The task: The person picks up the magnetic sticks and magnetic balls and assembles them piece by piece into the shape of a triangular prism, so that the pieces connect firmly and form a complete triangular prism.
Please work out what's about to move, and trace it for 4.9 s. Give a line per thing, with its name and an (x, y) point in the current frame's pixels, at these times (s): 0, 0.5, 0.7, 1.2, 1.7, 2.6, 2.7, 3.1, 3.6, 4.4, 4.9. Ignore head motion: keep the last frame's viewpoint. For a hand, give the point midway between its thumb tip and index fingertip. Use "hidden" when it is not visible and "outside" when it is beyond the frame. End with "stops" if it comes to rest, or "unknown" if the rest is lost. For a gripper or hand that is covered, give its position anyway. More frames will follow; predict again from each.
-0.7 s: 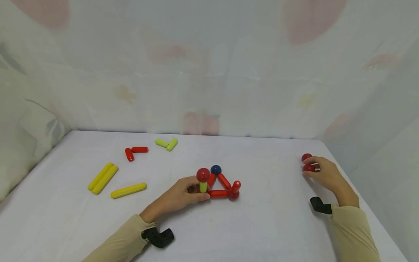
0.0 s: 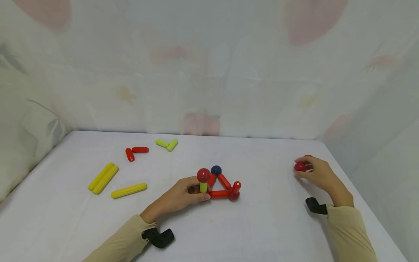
red magnetic ball: (300, 167) (290, 166) (286, 164) (277, 162) (269, 166) (248, 172) (246, 173) (241, 177) stops
right hand: (292, 170) (283, 167) (278, 165) (269, 164) (262, 170) (242, 175) (240, 177) (234, 180) (230, 183) (229, 186) (226, 196)

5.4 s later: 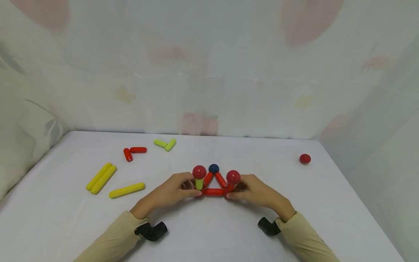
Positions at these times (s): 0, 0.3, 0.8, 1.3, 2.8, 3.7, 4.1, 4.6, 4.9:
long yellow magnetic stick: (127, 190) (127, 190) (127, 190) (127, 190) (148, 193) (179, 202) (192, 205) (206, 205) (214, 201)
left hand: (196, 192) (196, 193) (176, 186) (154, 183) (147, 195) (177, 198) (189, 201) (202, 202) (209, 200)

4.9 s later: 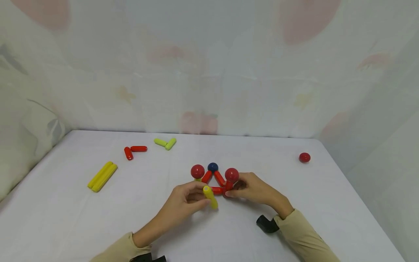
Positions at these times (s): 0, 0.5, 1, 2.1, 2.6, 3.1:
long yellow magnetic stick: (211, 197) (215, 193) (215, 189) (214, 182) stops
left hand: (207, 197) (211, 196) (207, 191) (194, 180) (188, 178) unknown

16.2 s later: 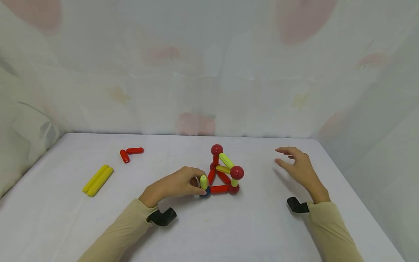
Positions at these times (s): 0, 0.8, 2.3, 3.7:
red magnetic ball: (303, 158) (303, 158) (287, 161) (265, 156)
right hand: (272, 156) (291, 156) (282, 160) (258, 157)

